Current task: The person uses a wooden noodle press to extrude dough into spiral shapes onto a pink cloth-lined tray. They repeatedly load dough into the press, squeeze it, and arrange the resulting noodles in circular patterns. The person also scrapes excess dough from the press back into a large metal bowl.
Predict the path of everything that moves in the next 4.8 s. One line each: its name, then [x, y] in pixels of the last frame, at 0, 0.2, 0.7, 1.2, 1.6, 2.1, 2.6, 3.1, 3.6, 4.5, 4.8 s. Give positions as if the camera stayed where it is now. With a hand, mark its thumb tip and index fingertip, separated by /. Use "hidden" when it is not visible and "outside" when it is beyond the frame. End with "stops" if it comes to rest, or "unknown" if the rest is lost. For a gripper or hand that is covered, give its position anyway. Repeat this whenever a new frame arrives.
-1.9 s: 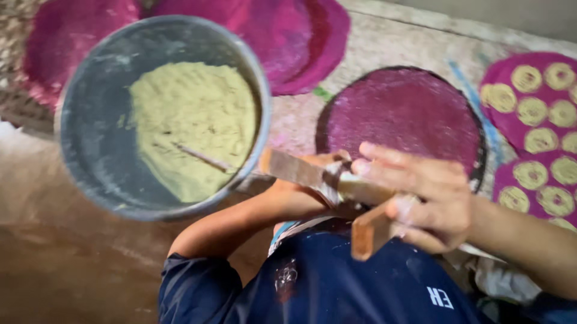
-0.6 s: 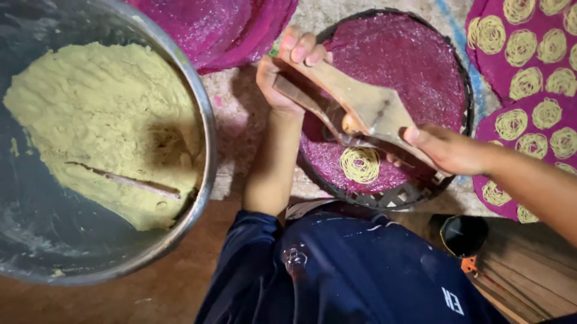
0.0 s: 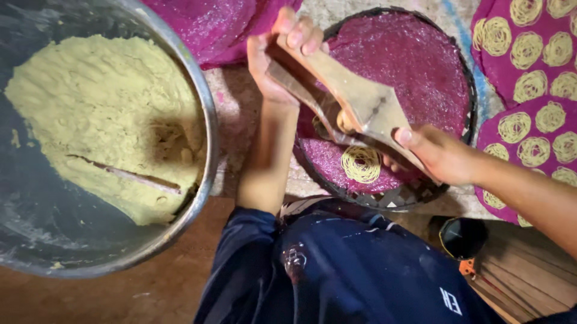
wooden noodle press: [359, 108] [378, 105] [383, 103] [378, 93] [387, 78] [423, 81] [439, 81] [444, 76] [385, 99] [340, 81] [360, 76]
left hand: [256, 39]/[283, 36] [280, 41]/[305, 36] [290, 36]/[312, 32] [313, 73]/[334, 70] [311, 118]/[315, 91] [313, 114]/[325, 104] [306, 105]/[311, 101] [297, 84]/[287, 67] [286, 82]/[291, 52] [241, 12]/[266, 19] [261, 11]/[285, 11]
right hand: [407, 132]/[395, 165] [426, 125]/[415, 163] [427, 123]/[416, 157] [421, 114]/[406, 134] [418, 108]/[402, 127] [471, 117]/[418, 113] [484, 121]/[434, 104] [490, 116]/[437, 104] [431, 128]/[398, 154] [373, 97]/[371, 119] [392, 91]/[395, 121]

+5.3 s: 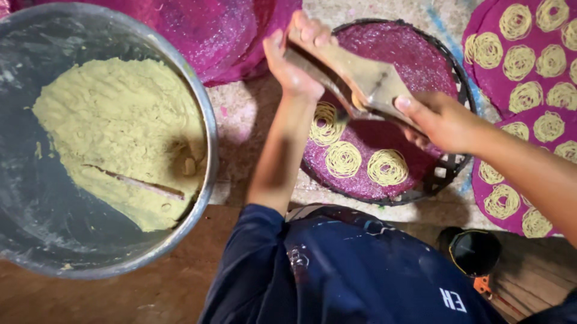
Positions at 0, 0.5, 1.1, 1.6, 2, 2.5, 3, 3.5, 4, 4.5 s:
wooden noodle press: [368, 87] [369, 77] [405, 77] [437, 87] [439, 85] [364, 112] [351, 92] [360, 79] [363, 71] [358, 64]
left hand: [273, 28]/[296, 30] [323, 90]/[336, 78] [304, 117]/[320, 103] [317, 113]/[330, 102] [302, 94]/[295, 71] [269, 59]/[302, 53] [261, 38]/[284, 53] [264, 23]/[289, 36] [270, 16]/[295, 29] [322, 82]/[332, 75]
right hand: [397, 102]/[403, 127] [402, 98]/[396, 109] [442, 108]/[413, 119] [476, 123]/[433, 124] [479, 119]/[433, 127] [403, 121]/[390, 148] [377, 96]/[389, 124] [390, 84]/[398, 113] [393, 77]/[401, 102] [389, 79]/[387, 85]

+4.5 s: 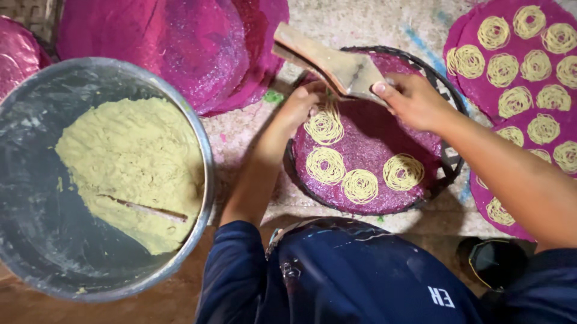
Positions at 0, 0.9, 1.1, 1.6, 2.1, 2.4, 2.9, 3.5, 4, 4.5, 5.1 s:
wooden noodle press: [347, 74] [487, 100] [532, 113] [508, 104] [423, 304] [272, 275] [60, 263] outside [3, 297] outside outside
yellow noodle spiral: [325, 125] [325, 125] [325, 125] [325, 125] [325, 125] [325, 125] [325, 125] [291, 131] hidden hidden hidden
lump of yellow dough: hidden hidden hidden hidden hidden hidden hidden hidden [11, 307] outside outside
left hand: [318, 94]/[328, 86] [325, 93]/[330, 86] [328, 94]/[336, 85] [442, 145]/[465, 99] [343, 256]/[341, 218] [192, 269]/[192, 244] [65, 302]/[93, 277] [34, 307]/[44, 295] [33, 291]/outside outside [31, 291]/outside
right hand: [377, 86]/[379, 91] [507, 148]/[459, 148] [547, 163]/[493, 157] [519, 170]/[507, 144] [486, 312]/[475, 273] [369, 313]/[376, 279] [226, 155]/[213, 115] [289, 139]/[292, 125] [34, 289]/outside [99, 232]/[96, 223] [11, 294]/[8, 285]

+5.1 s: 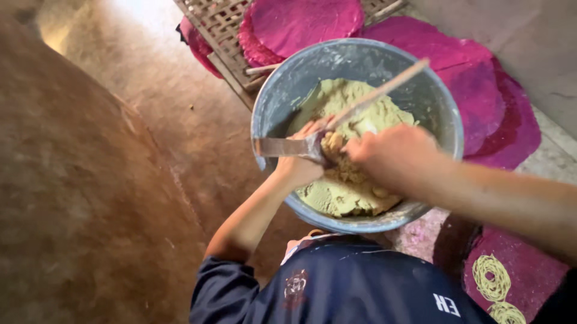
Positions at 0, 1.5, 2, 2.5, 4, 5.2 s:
wooden noodle press: [326, 140] [294, 71] [544, 230] outside outside outside
thin wooden scraper stick: hidden [354, 154] [343, 128] stops
lump of yellow dough: [334, 144] [295, 82] [473, 212] hidden hidden hidden
left hand: [339, 159]/[334, 121] [312, 90]/[294, 61] [483, 248]/[502, 221] outside outside outside
right hand: [371, 156]/[366, 148] [374, 171]/[365, 148] outside outside outside outside

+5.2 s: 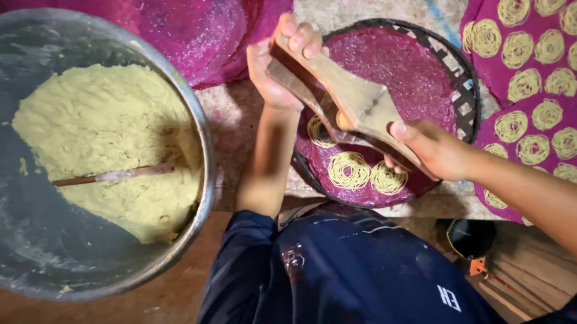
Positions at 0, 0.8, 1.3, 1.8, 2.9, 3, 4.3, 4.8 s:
wooden noodle press: [356, 108] [371, 85] [406, 74] [366, 90] [351, 40] [342, 40] [411, 40] [394, 114]
left hand: [266, 42]/[288, 36] [324, 93]/[332, 80] [305, 123]/[318, 100] [258, 23]/[312, 2] outside outside [306, 87]/[323, 69] [318, 36]/[343, 56]
right hand: [400, 126]/[392, 160] [408, 108]/[398, 125] [446, 107]/[406, 120] [411, 101]/[390, 133] [383, 53]/[384, 86] [377, 57]/[378, 89] [443, 72]/[417, 99] [428, 125]/[420, 160]

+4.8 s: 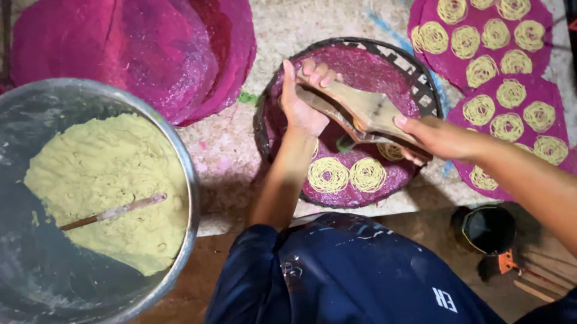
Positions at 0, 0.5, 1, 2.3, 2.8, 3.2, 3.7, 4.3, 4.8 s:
wooden noodle press: [365, 115] [354, 103] [355, 103] [438, 99] [398, 174] [345, 300] outside outside outside
left hand: [282, 62]/[306, 74] [276, 57]/[297, 74] [277, 54]/[297, 68] [320, 151]/[332, 132] [373, 202]/[376, 160] [343, 316]/[347, 280] outside outside outside
right hand: [399, 119]/[403, 153] [384, 112]/[391, 136] [388, 110]/[397, 139] [461, 141]/[421, 147] [417, 209]/[421, 190] [387, 295]/[354, 245] outside/[156, 309] outside outside

